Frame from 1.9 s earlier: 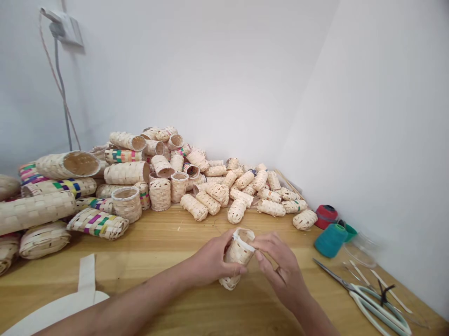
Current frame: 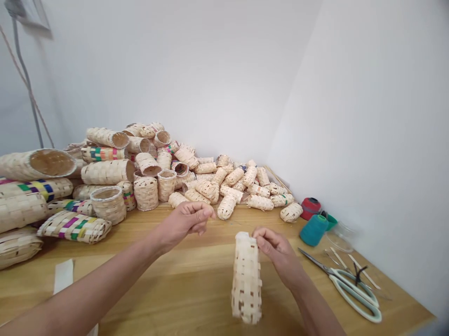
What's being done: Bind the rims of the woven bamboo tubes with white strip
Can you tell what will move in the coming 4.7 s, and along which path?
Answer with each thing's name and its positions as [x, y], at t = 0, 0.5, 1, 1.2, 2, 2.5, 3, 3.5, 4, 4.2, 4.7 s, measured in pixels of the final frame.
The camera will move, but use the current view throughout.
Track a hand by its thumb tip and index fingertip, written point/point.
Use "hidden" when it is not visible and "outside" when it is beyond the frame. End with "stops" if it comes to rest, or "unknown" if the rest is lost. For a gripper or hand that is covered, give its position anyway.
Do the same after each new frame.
woven bamboo tube with white rim: [247, 278] [232, 273] [223, 256] [226, 259] [213, 255] [210, 255] [214, 257] [216, 243] [221, 247] [220, 254] [224, 255]
left hand: [216, 212]/[213, 222] [211, 217]/[222, 208] [238, 263]/[233, 213] [235, 270]/[236, 215] [231, 244]/[222, 209] [225, 233]/[222, 211] [225, 236]/[226, 213] [223, 228]/[221, 210] [227, 252]/[223, 225] [227, 252]/[225, 228] [225, 238]/[231, 237]
right hand: [258, 236]/[256, 246] [258, 243]/[253, 250] [262, 230]/[258, 224] [271, 223]/[262, 203] [242, 235]/[239, 241] [250, 232]/[240, 216] [256, 218]/[257, 236] [247, 226]/[241, 220] [237, 243]/[238, 231] [243, 235]/[236, 231] [239, 237]/[233, 241]

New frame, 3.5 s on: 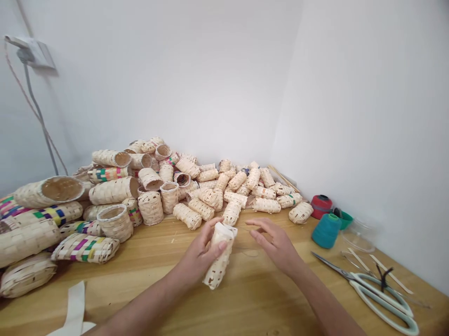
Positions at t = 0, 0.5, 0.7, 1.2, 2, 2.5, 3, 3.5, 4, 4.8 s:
woven bamboo tube with white rim: [220, 255] [225, 259] [225, 268] [227, 268] [225, 271] stops
left hand: [226, 239]/[223, 220] [232, 263]/[226, 235] [232, 264]/[228, 238] [228, 250]/[234, 248] [233, 252]/[232, 256] [231, 252]/[236, 248] [235, 254]/[230, 260] [235, 253]/[229, 260] [233, 250]/[232, 245] [233, 254]/[234, 257]
right hand: [251, 234]/[245, 227] [241, 254]/[241, 241] [246, 245]/[239, 241] [241, 247]/[237, 253] [237, 250]/[237, 258] [238, 249]/[239, 255] [239, 249]/[239, 258] [238, 250]/[238, 258] [240, 251]/[238, 252] [240, 249]/[243, 259]

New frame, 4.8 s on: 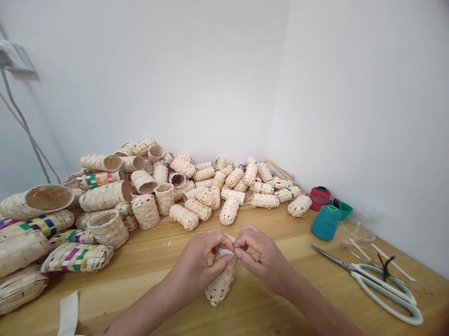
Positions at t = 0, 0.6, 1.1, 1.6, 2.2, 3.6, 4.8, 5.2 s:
woven bamboo tube with white rim: [221, 274] [221, 276] [220, 276] [217, 270] [216, 282] [222, 276] [223, 273] [227, 279]
left hand: [229, 254]/[230, 258] [230, 256]/[229, 263] [232, 258]/[233, 264] [214, 244]/[225, 235] [220, 257]/[223, 269] [228, 261]/[233, 262] [224, 255]/[226, 238] [227, 275]/[228, 245]
right hand: [236, 249]/[240, 259] [238, 252]/[234, 256] [234, 259]/[231, 262] [234, 262]/[233, 268] [237, 263]/[236, 274] [238, 260]/[239, 266] stops

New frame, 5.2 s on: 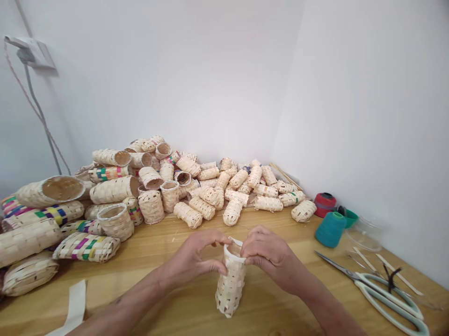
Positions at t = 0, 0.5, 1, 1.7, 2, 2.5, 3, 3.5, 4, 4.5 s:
woven bamboo tube with white rim: [232, 278] [230, 271] [227, 273] [224, 275] [224, 275] [225, 274] [264, 299] [258, 300] [248, 298] [227, 272]
left hand: [231, 274]/[232, 245] [231, 270]/[230, 240] [231, 280]/[229, 259] [228, 242]/[225, 245] [225, 238]/[221, 245] [220, 239]/[227, 248] [238, 259]/[241, 268] [233, 256]/[237, 265] [228, 248]/[231, 250] [239, 255]/[245, 251]
right hand: [246, 258]/[244, 264] [241, 260]/[242, 265] [239, 265]/[239, 271] [236, 270]/[237, 276] [235, 269]/[236, 274] [239, 264]/[238, 269] [264, 252]/[261, 259] [259, 256]/[257, 261] [256, 254]/[255, 262] [241, 255]/[242, 261]

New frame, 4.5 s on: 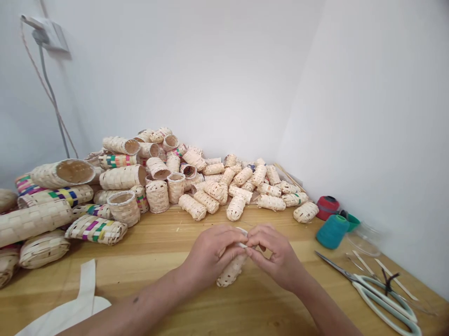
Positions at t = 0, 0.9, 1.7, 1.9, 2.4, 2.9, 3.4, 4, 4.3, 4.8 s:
woven bamboo tube with white rim: [232, 262] [226, 258] [227, 269] stops
left hand: [245, 247]/[250, 245] [233, 242]/[231, 249] [234, 247]/[231, 258] [234, 248]/[232, 259] [232, 242]/[229, 252] [235, 249]/[232, 260] [234, 248]/[233, 258] [236, 252]/[233, 262] [236, 249]/[233, 260] [234, 246]/[231, 257]
right hand: [246, 248]/[246, 253] [245, 248]/[239, 250] [247, 257]/[239, 263] [247, 254]/[245, 260] [249, 248]/[241, 245] [246, 249]/[247, 259] [245, 247]/[244, 250] [246, 253]/[247, 264] [246, 248]/[247, 258] [247, 250]/[244, 257]

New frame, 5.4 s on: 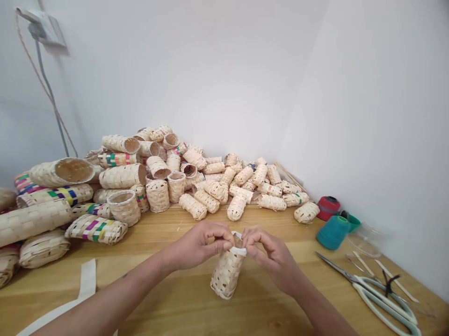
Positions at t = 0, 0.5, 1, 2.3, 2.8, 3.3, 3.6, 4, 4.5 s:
woven bamboo tube with white rim: [228, 268] [230, 267] [227, 267] [219, 263] [219, 253] [231, 261] [235, 261] [234, 269] [232, 271]
left hand: [238, 244]/[235, 255] [236, 244]/[240, 248] [234, 242]/[235, 254] [227, 235]/[221, 242] [230, 234]/[227, 240] [245, 260]/[250, 256] [247, 268]/[259, 257] [239, 255]/[246, 251] [240, 254]/[241, 260]

